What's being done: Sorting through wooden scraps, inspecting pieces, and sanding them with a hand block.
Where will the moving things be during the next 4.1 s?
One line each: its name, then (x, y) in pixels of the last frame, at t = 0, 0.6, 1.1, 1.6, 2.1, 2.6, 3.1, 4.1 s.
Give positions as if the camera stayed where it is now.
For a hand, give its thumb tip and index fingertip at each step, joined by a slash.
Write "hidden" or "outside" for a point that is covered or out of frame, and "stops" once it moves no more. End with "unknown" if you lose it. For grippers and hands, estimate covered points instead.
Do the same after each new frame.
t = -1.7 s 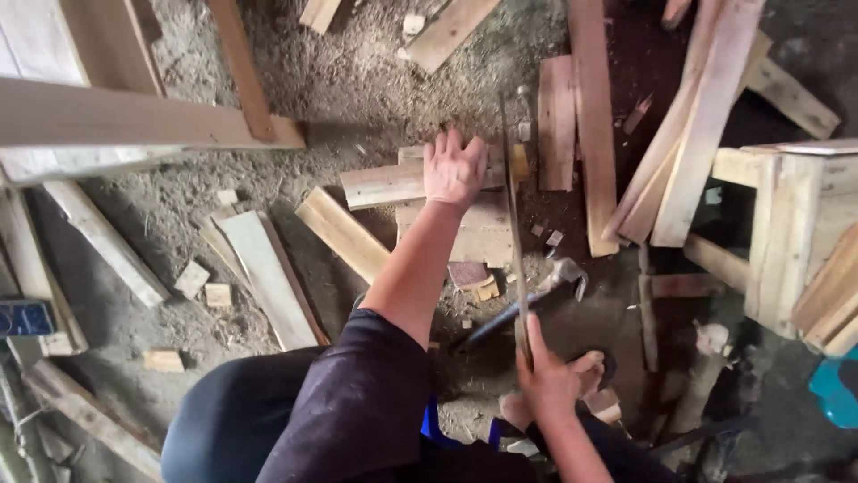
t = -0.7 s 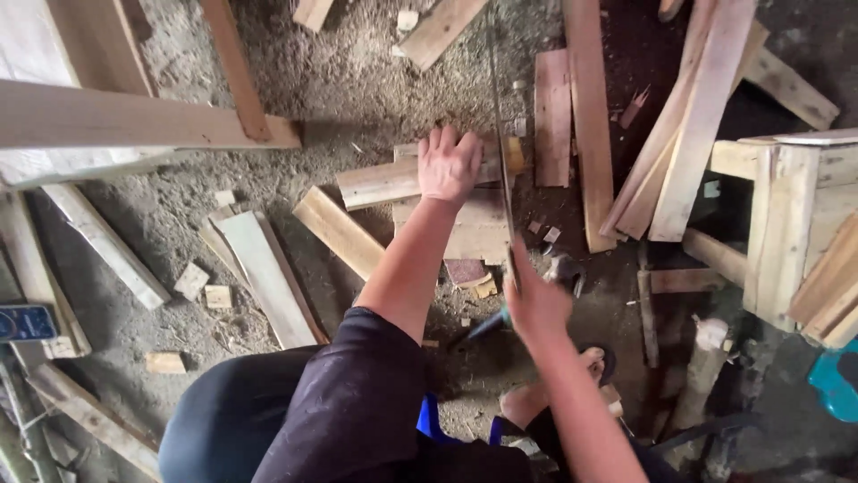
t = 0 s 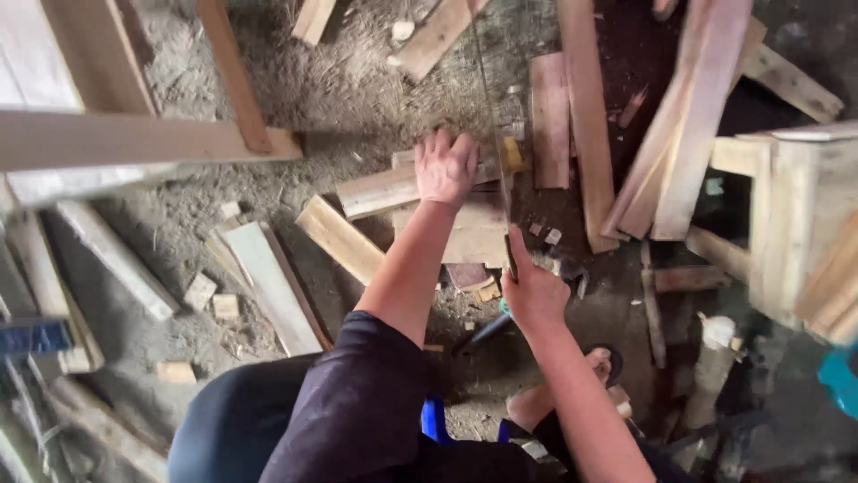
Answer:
hand saw: (496, 154) (500, 173) (510, 243) (541, 184) (505, 202) (500, 199) (509, 226) (501, 162)
yellowish wooden slat: (488, 164) (485, 170) (485, 164) (482, 166) (404, 202) stops
right hand: (510, 270)/(514, 229) (509, 284)/(513, 243) (531, 357)/(533, 316) (551, 316)/(567, 269) (523, 319)/(531, 281) (518, 306)/(526, 277) (525, 337)/(535, 300) (514, 275)/(523, 236)

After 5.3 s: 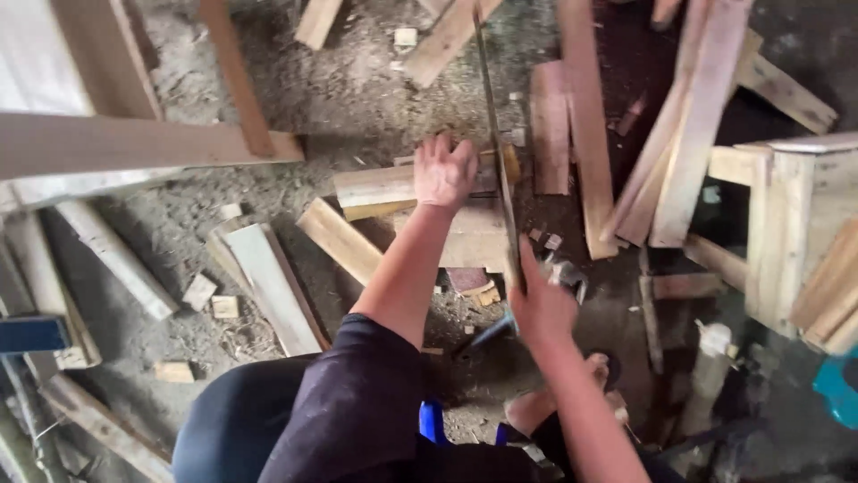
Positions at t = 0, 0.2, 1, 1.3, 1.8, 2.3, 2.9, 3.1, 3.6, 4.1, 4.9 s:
hand saw: (500, 164) (511, 253) (497, 164) (510, 258) (502, 216) (498, 148) (501, 176) (506, 224) (496, 167) (502, 208) (554, 190)
short pale wooden slat: (406, 182) (403, 185) (403, 182) (406, 183) (404, 181) (407, 181) (409, 188) (403, 189) (404, 185) (403, 181) (407, 201)
yellowish wooden slat: (405, 204) (402, 206) (401, 203) (402, 206) (402, 204) (406, 205) (407, 213) (402, 211) (403, 208) (400, 206) (404, 222)
left hand: (471, 154)/(464, 151) (473, 154)/(463, 158) (468, 145)/(457, 155) (471, 151)/(460, 162) (469, 148)/(456, 158) (474, 152)/(464, 156) (476, 154)/(465, 159) (469, 154)/(457, 162) (470, 146)/(459, 158) (469, 148)/(459, 158) (479, 201)/(460, 173)
right hand: (518, 287)/(527, 240) (524, 366)/(540, 329) (512, 273)/(518, 232) (527, 360)/(539, 318) (518, 327)/(527, 289) (516, 269)/(523, 226) (516, 287)/(521, 249) (520, 333)/(527, 295) (520, 277)/(524, 239) (512, 304)/(519, 271) (553, 290)/(561, 253)

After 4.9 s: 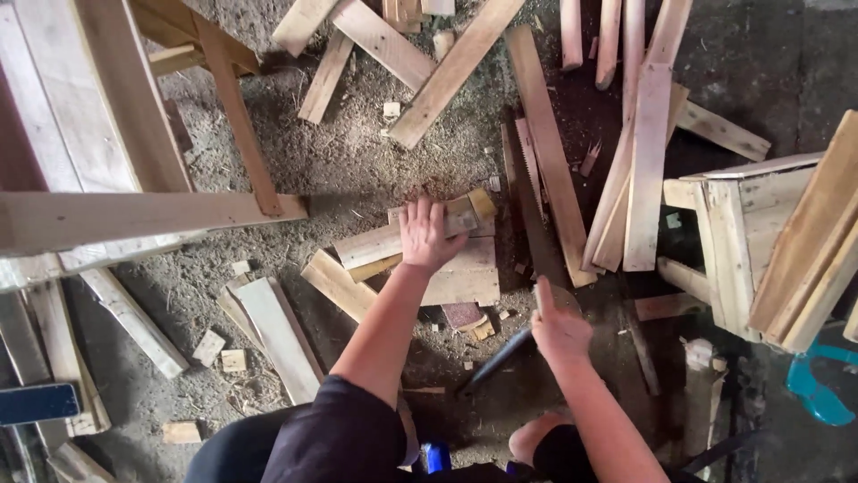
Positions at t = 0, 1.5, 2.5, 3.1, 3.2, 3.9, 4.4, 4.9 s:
hand saw: (530, 221) (556, 282) (556, 282) (556, 282) (564, 266) (569, 191) stops
yellowish wooden slat: (394, 259) (509, 341) (493, 364) (429, 321) (432, 325) (394, 339) (437, 326) (478, 366)
reddish sanding block: (463, 315) (463, 315) (463, 315) (463, 315) (463, 315) (462, 299) (503, 328) outside
small yellowish wood offcut: hidden (602, 338) (588, 370) (547, 366) stops
left hand: (462, 236)/(442, 212) (513, 350)/(485, 339) (504, 367)/(475, 358) (426, 327)/(425, 317) (430, 323)/(433, 313) (396, 311)/(395, 285) (454, 339)/(458, 309) (499, 383)/(505, 357)
right hand: (539, 313)/(542, 278) (579, 338)/(604, 334) (578, 363)/(581, 359) (559, 322)/(564, 313) (603, 314)/(595, 308) (465, 306)/(482, 291) (504, 327)/(505, 325) (482, 449)/(493, 420)

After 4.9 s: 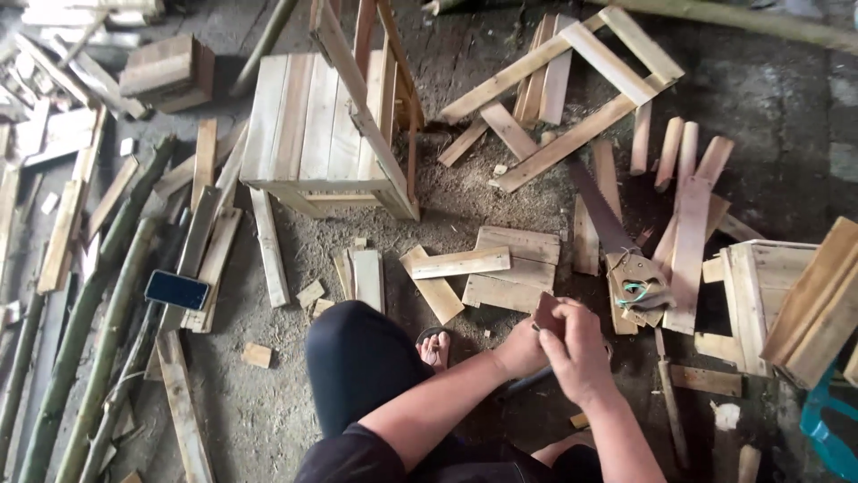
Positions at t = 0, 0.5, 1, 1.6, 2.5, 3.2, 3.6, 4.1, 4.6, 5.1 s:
yellowish wooden slat: (536, 326) (561, 338) (566, 338) (556, 336) (540, 333) (539, 327) (531, 338) (533, 344) (525, 348) (522, 352)
reddish sanding block: (547, 311) (558, 330) (577, 320) (584, 362) (548, 331) (555, 307) (543, 334) (550, 327) (526, 328) (526, 335)
left hand: (551, 343)/(559, 321) (579, 365)/(587, 353) (578, 364)/(594, 347) (554, 343)/(569, 326) (539, 351)/(557, 340) (535, 346)/(549, 336) (533, 350)/(532, 351) (533, 355)/(536, 348) (525, 354)/(529, 346) (524, 361)/(529, 353)
right hand: (542, 335)/(554, 309) (566, 326)/(577, 294) (572, 316)/(583, 298) (594, 329)/(603, 328) (570, 312)/(577, 317) (574, 293)/(581, 292) (544, 325)/(554, 326) (553, 323)/(560, 322) (538, 321)/(550, 306) (525, 328)/(531, 331)

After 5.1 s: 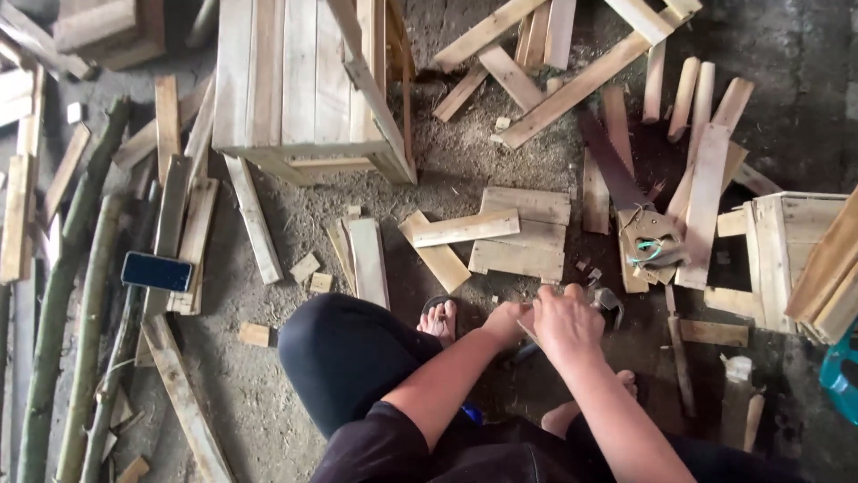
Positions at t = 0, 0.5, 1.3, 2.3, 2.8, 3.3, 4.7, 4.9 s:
yellowish wooden slat: (524, 319) (539, 317) (536, 321) (514, 311) (516, 313) (525, 308) (519, 294) (543, 323)
reddish sanding block: (543, 309) (567, 304) (550, 298) (536, 315) (537, 312) (544, 294) (539, 286) (569, 274)
right hand: (535, 299)/(540, 301) (572, 294)/(576, 282) (556, 285)/(561, 287) (544, 290)/(551, 289) (547, 288)/(550, 283) (551, 268)/(556, 269) (541, 272)/(557, 265) (574, 253)/(586, 266)

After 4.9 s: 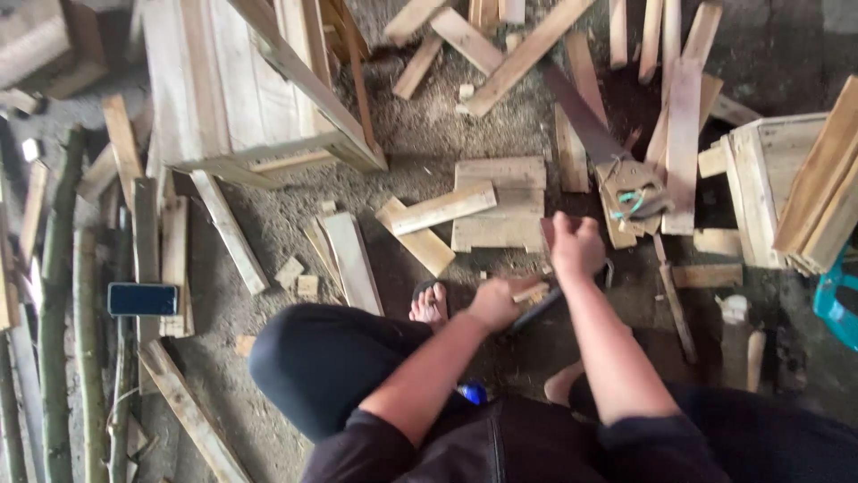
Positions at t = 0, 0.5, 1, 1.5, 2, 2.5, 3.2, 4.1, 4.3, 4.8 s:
yellowish wooden slat: (528, 290) (526, 289) (514, 267) (526, 286) (525, 283) (520, 262) (515, 274) (516, 264) (517, 265) (528, 277)
reddish sanding block: (548, 236) (543, 262) (529, 233) (548, 248) (558, 260) (551, 241) (543, 259) (531, 245) (537, 248) (550, 239)
left hand: (520, 298)/(529, 277) (524, 294)/(523, 287) (517, 285)/(524, 270) (528, 295)/(531, 277) (523, 288)/(529, 273) (512, 284)/(520, 276) (512, 292)/(527, 276) (518, 276)/(524, 268) (523, 276)/(525, 268) (526, 279)/(527, 272)
right hand: (550, 214)/(566, 226) (533, 254)/(545, 255) (530, 225)/(548, 221) (543, 236)/(556, 233) (560, 243)/(566, 250) (545, 231)/(559, 234) (540, 232)/(549, 232) (539, 225)/(555, 228) (540, 223)/(560, 224) (546, 227)/(567, 232)

